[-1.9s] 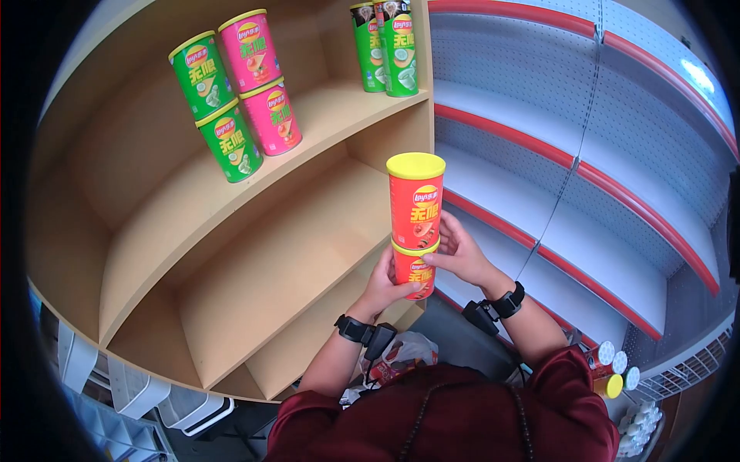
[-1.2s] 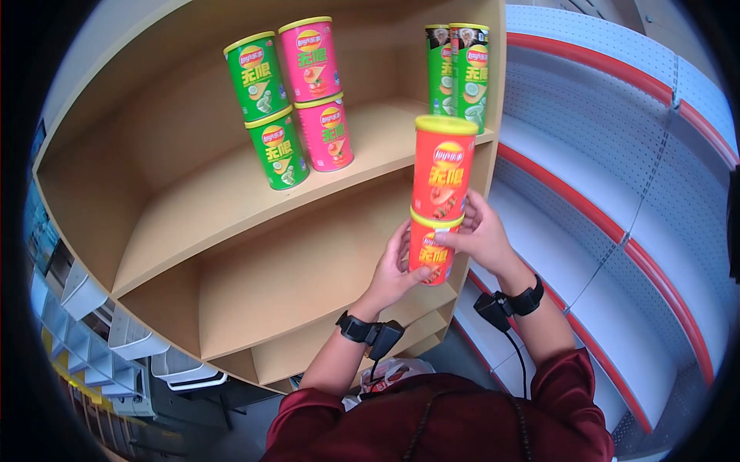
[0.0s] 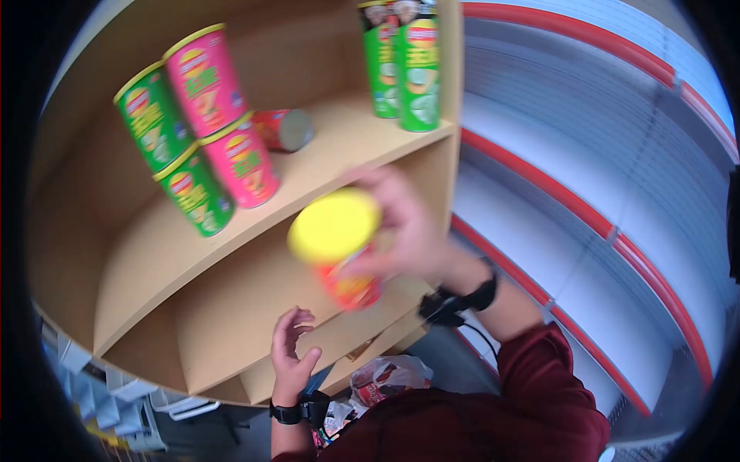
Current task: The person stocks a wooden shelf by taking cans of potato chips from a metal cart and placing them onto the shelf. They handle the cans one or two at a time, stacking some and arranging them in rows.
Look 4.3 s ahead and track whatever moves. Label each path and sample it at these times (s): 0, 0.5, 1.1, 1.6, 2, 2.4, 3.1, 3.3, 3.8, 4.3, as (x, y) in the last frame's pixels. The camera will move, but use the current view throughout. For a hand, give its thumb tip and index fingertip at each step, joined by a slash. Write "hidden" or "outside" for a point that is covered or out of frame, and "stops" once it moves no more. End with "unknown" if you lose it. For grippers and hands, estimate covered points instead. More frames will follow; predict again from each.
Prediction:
red chip can with yellow lid: (281, 129) (281, 129) (295, 114) (288, 133) (286, 139) (286, 140) (269, 153) stops
red chip can with yellow lid: (343, 254) (280, 336) (264, 340) (270, 345) (268, 351) (266, 359) (284, 327) (297, 320) (304, 29) (261, 58)
left hand: (327, 351)/(297, 311) (315, 357)/(279, 325) (298, 360)/(265, 333) (302, 364)/(268, 337) unknown
right hand: (346, 271)/(348, 174) (274, 114)/(282, 89) (292, 132)/(308, 108) (285, 162)/(289, 123) (292, 168)/(290, 135) (293, 169)/(289, 140) (312, 348)/(289, 286) (321, 343)/(301, 277) (297, 34)/(321, 14) (258, 61)/(271, 45)

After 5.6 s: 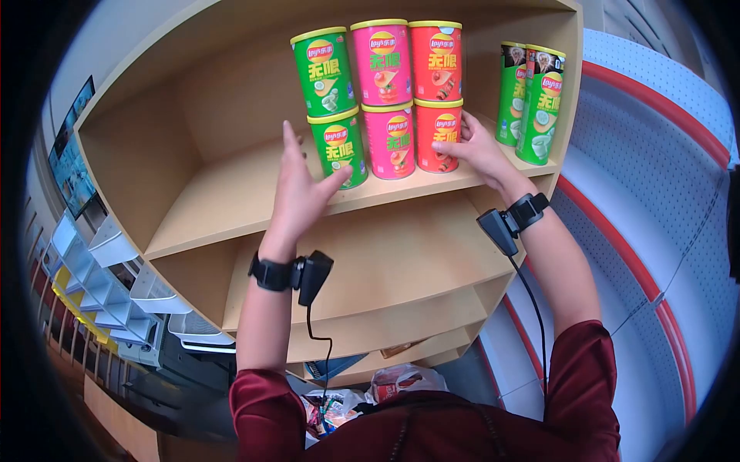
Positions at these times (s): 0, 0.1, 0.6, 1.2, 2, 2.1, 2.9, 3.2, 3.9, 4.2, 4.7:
red chip can with yellow lid: (438, 137) (438, 137) (436, 135) (445, 135) (452, 128) stops
left hand: (341, 171)/(283, 125) (355, 165)/(292, 123) (352, 164)/(290, 123) (349, 164)/(287, 124) (355, 154)/(291, 117) stops
right hand: (434, 143)/(445, 110) (433, 144)/(442, 115) (432, 143)/(434, 116) (440, 142)/(440, 118) (409, 153)/(427, 120) (403, 159)/(426, 120) (389, 157)/(420, 115) (388, 156)/(418, 109) (377, 156)/(416, 105) (375, 154)/(416, 106) (375, 96)/(388, 81)

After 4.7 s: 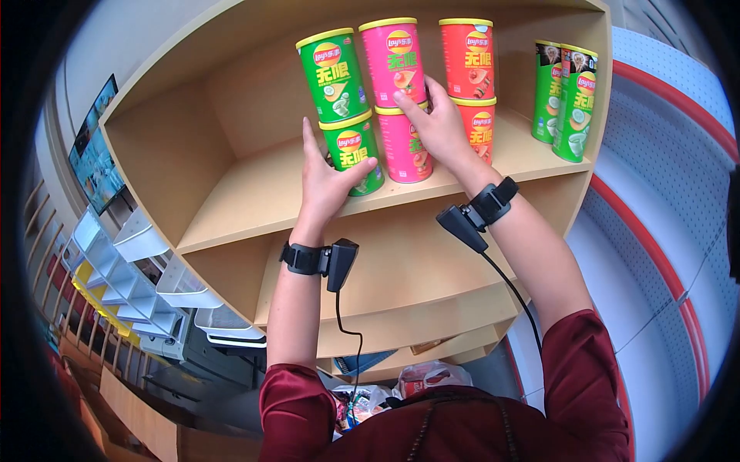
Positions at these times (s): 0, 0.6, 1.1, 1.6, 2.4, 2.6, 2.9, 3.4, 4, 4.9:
left hand: (373, 160)/(306, 124) (373, 160)/(306, 123) (373, 159)/(308, 122) (373, 159)/(307, 121) (373, 159)/(306, 122) (374, 160)/(307, 122) (373, 159)/(307, 124) (376, 161)/(319, 113) stops
right hand: (393, 96)/(408, 78) (394, 99)/(409, 78) (461, 120)/(497, 85) (407, 147)/(440, 100) (395, 157)/(436, 112) (391, 148)/(433, 103) (382, 100)/(415, 72) (388, 98)/(407, 77) (387, 101)/(408, 76) (392, 154)/(405, 121)

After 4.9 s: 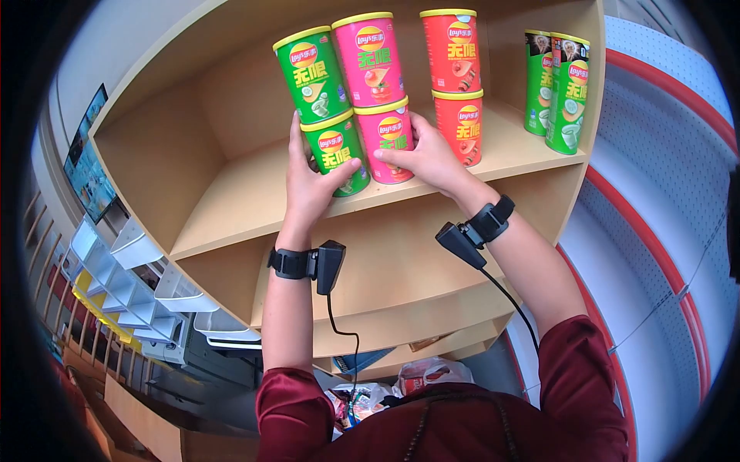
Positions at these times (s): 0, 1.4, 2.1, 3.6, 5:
red chip can with yellow lid: (460, 128) (460, 128) (455, 129) (441, 131) (444, 138)
red chip can with yellow lid: (452, 52) (452, 52) (444, 53) (430, 54) (471, 82)
left hand: (358, 161)/(301, 113) (358, 161)/(301, 115) (358, 161)/(302, 115) (359, 159)/(298, 115) (306, 144)/(266, 124)
right hand: (375, 153)/(390, 117) (394, 103)/(412, 75) (451, 148)/(464, 107) (438, 156)/(459, 111) (546, 315)/(564, 302)

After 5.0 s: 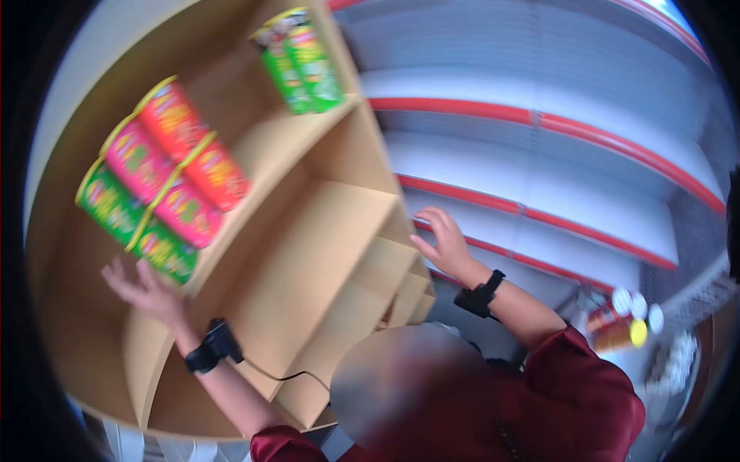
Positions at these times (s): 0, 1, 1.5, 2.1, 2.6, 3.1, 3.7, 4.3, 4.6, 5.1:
dark green chip can with white lid: (653, 319) (653, 319) (653, 319) (652, 328) (656, 335) (662, 345) (671, 361) (655, 372) stops
yellow chip can: (606, 341) (606, 341) (606, 341) (606, 341) (606, 341) (606, 341) (606, 341) (606, 341) (602, 353) (607, 359)
left hand: (137, 259)/(108, 265) (311, 293)/(289, 277) (358, 314)/(337, 295) (543, 365)/(539, 348) (518, 404)/(509, 394) (543, 389)/(534, 376) (544, 386)/(537, 372) (530, 400)/(521, 389) (525, 408)/(512, 400) (494, 407)/(474, 398)
right hand: (414, 237)/(419, 215) (595, 379)/(600, 375) (612, 375)/(619, 373) (618, 345)/(632, 331) (621, 350)/(629, 339) (624, 358)/(633, 349) (639, 369)/(659, 351) (626, 384)/(654, 362) (606, 358)/(628, 339) (616, 363)/(628, 345)

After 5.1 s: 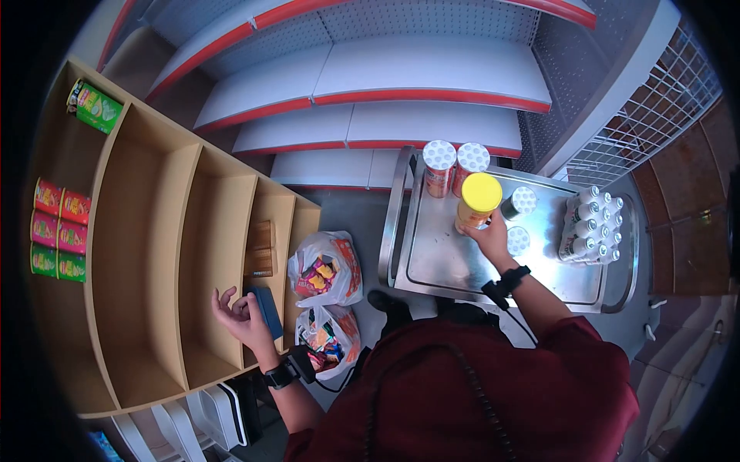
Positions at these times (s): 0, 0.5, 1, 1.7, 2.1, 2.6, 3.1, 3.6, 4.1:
yellow chip can: (479, 198) (293, 152) (156, 255) (117, 227) (62, 138) (57, 156) (56, 224) (60, 310) hidden
yellow chip can: (467, 223) (339, 201) (213, 277) (168, 254) (92, 159) (84, 172) (95, 238) (101, 309) (72, 311)
left hand: (249, 295)/(215, 286) (264, 240)/(228, 203) (192, 284)/(151, 266) (160, 272)/(130, 267) (146, 275)/(126, 279) (152, 293)/(134, 303) (100, 273)/(82, 283) (81, 299)/(62, 327) unknown
right hand: (463, 226)/(481, 201) (311, 209)/(309, 161) (182, 291)/(171, 256) (136, 253)/(131, 240) (71, 163)/(73, 153) (66, 174)/(69, 163) (71, 233)/(69, 232) (82, 314)/(70, 298) (60, 225)/(56, 209)

